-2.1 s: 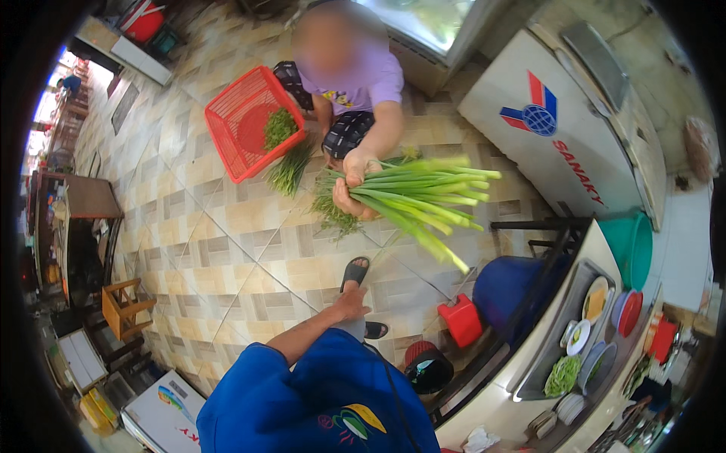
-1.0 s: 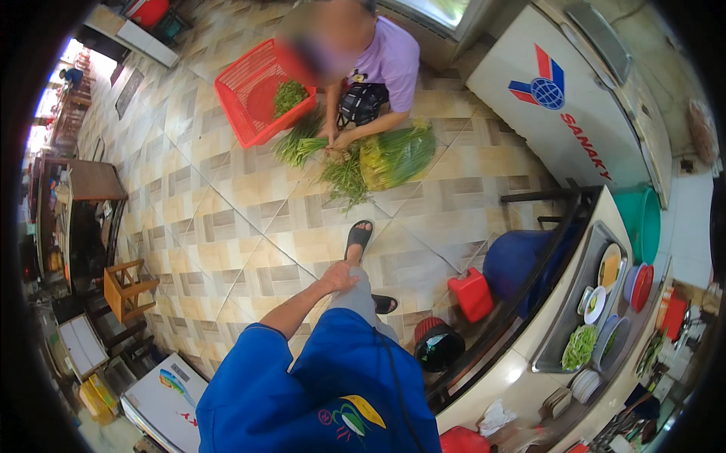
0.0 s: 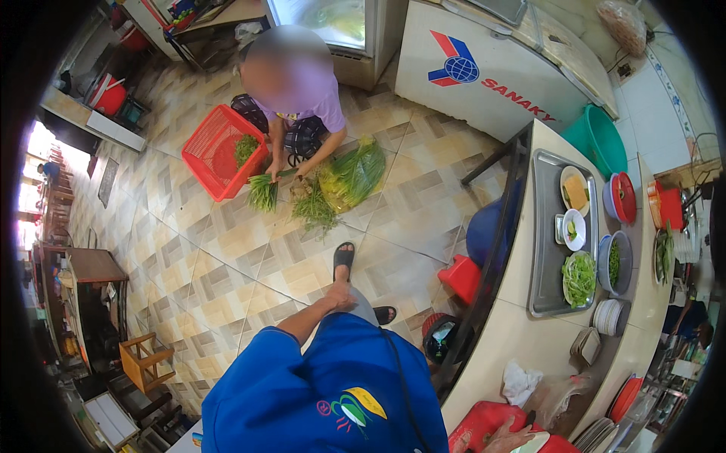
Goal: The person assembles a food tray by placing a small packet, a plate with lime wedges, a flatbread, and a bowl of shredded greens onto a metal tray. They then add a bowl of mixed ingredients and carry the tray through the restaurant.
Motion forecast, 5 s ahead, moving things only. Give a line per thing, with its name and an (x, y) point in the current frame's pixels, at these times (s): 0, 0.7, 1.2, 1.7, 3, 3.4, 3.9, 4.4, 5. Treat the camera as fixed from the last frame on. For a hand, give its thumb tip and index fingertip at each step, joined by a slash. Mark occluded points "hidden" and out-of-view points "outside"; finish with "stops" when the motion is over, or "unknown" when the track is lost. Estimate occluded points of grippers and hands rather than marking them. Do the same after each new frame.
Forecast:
left hand: (355, 300)/(347, 289) (349, 294)/(338, 286) (365, 274)/(353, 268) (356, 275)/(345, 265) (350, 257)/(344, 246) (347, 270)/(339, 258) (366, 276)/(356, 271) (355, 277)/(345, 272) (356, 276)/(347, 274)

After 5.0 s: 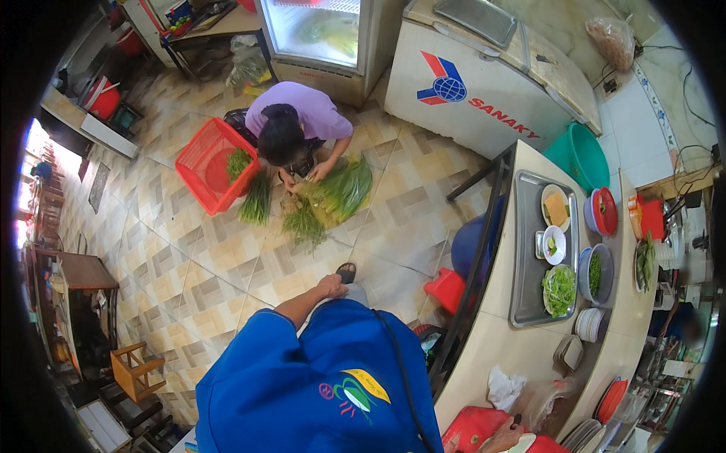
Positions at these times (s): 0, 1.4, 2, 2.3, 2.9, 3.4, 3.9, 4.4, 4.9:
left hand: (347, 291)/(337, 288) (341, 281)/(334, 272) (340, 278)/(334, 268) (341, 280)/(334, 270) (340, 283)/(333, 271) (361, 316)/(354, 308) (337, 327)/(325, 321) (346, 331)/(335, 320) (343, 330)/(332, 324)
right hand: (512, 421)/(511, 428) (507, 423)/(506, 426) (508, 420)/(507, 424) (508, 419)/(506, 426) (510, 421)/(513, 424) (510, 417)/(513, 416) (517, 392)/(524, 390) (512, 393)/(518, 391) (512, 393)/(516, 391)

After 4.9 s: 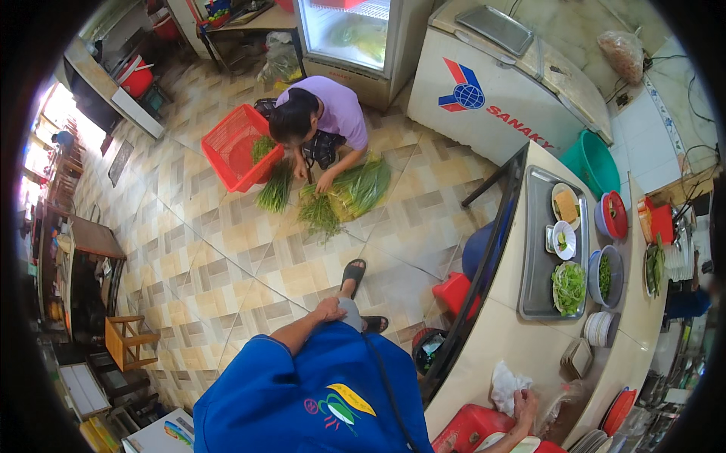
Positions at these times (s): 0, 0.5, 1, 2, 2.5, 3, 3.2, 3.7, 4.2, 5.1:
left hand: (346, 313)/(335, 307) (345, 313)/(335, 306) (346, 315)/(335, 304) (347, 314)/(337, 305) (346, 311)/(335, 305) (336, 301)/(325, 300) (341, 299)/(332, 294) (342, 303)/(331, 298) (364, 286)/(356, 275) (398, 242)/(395, 228)
right hand: (517, 393)/(521, 392) (516, 393)/(522, 392) (518, 393)/(523, 391) (518, 394)/(523, 390) (518, 393)/(518, 394) (511, 391)/(512, 391) (512, 388)/(514, 388) (512, 388)/(513, 388) (513, 395)/(514, 397) (510, 329)/(515, 336)

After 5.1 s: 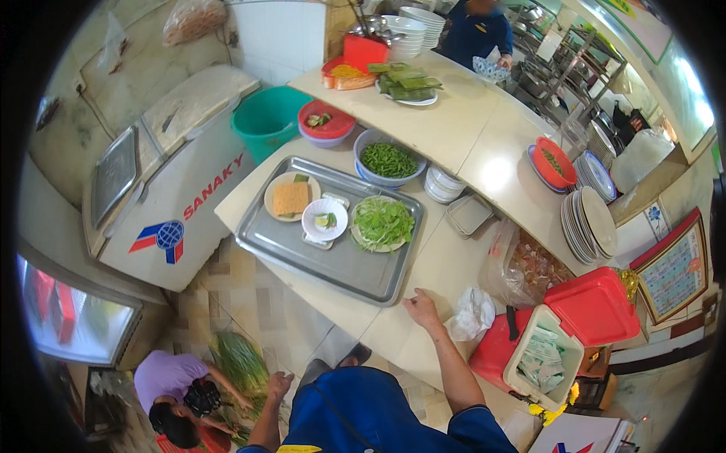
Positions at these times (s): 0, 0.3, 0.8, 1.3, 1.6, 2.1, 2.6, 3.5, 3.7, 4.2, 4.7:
blue patterned bowl of noodles: (491, 70) (491, 70) (491, 70) (491, 70) (491, 70) (527, 105) (515, 101) (491, 121) (491, 123) (484, 125) (488, 120)
clear plastic jar of peanuts: (573, 134) (573, 134) (573, 134) (573, 134) (573, 134) (573, 134) (573, 134) (573, 134) (570, 134) (567, 134) (556, 127)
left hand: (293, 377)/(280, 372) (323, 332)/(313, 322) (424, 191)/(422, 178) (485, 136)/(472, 131) (491, 113)/(481, 115) (492, 105)/(489, 105) (463, 123)/(463, 128) (440, 133)/(423, 112) (450, 134)/(426, 110) (449, 133)/(420, 115) (443, 140)/(428, 114)
right hand: (404, 301)/(415, 290) (392, 293)/(401, 280) (446, 309)/(466, 304) (446, 315)/(465, 313) (443, 318)/(462, 315) (443, 317)/(462, 315) (445, 317)/(462, 313) (557, 139)/(570, 131) (566, 140)/(581, 133) (570, 138)/(579, 131) (559, 140)/(561, 137)

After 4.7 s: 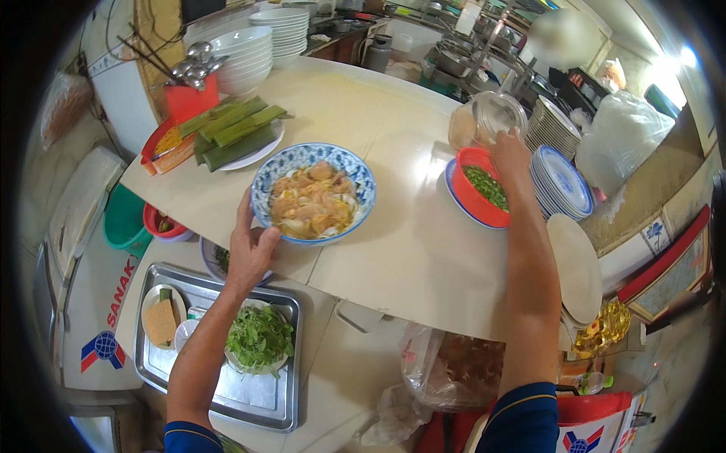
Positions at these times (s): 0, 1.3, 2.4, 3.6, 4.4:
clear plastic jar of peanuts: (488, 122) (114, 378) (143, 337) (147, 232) (139, 253)
metal spoon: hidden hidden (145, 361) (258, 170) (350, 199)
left hand: (276, 228)/(250, 186) (157, 435)/(129, 426) (178, 389)/(146, 382) (157, 265)/(131, 235) (147, 280)/(120, 255)
right hand: (496, 141)/(498, 135) (147, 416)/(145, 408) (171, 350)/(175, 343) (351, 185)/(335, 186) (381, 202)/(375, 206)

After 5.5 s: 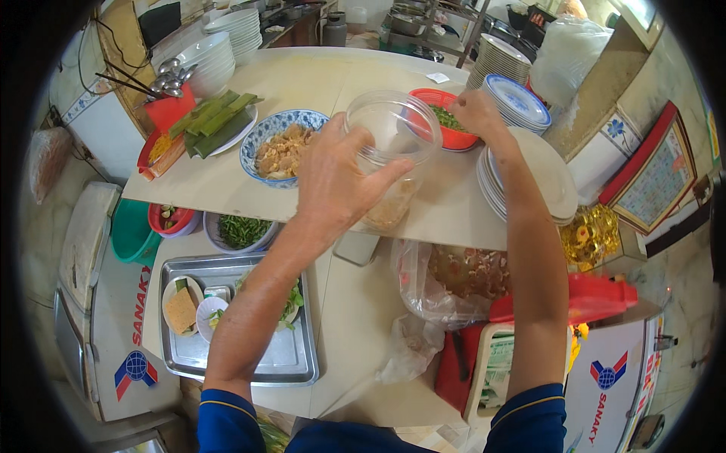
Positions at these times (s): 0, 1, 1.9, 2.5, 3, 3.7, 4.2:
metal serving tray: (238, 320) (238, 320) (238, 320) (238, 320) (238, 320) (230, 250) (222, 290)
blue patterned bowl of noodles: (284, 148) (284, 148) (269, 217) (273, 312) (295, 296) (300, 258) (286, 267)
clear plastic jar of peanuts: (389, 159) (386, 120) (386, 120) (386, 120) (386, 120) hidden hidden
small white dish with lime wedges: (212, 318) (212, 318) (212, 318) (212, 318) (212, 318) (212, 318) (198, 298)
plate of shredded greens: (286, 301) (286, 301) (286, 301) (286, 301) (286, 301) (286, 301) (224, 222)
left hand: (404, 169)/(367, 149) (256, 147)/(229, 160) (211, 253)/(217, 226) (222, 332)/(226, 307) (217, 309)/(229, 293) (161, 277)/(163, 279) (167, 372)/(176, 376)
right hand: (454, 107)/(458, 103) (429, 88)/(423, 96) (228, 176)/(228, 173) (224, 312)/(223, 308) (306, 262)/(316, 255) (314, 241)/(321, 242) (311, 211)/(322, 216)

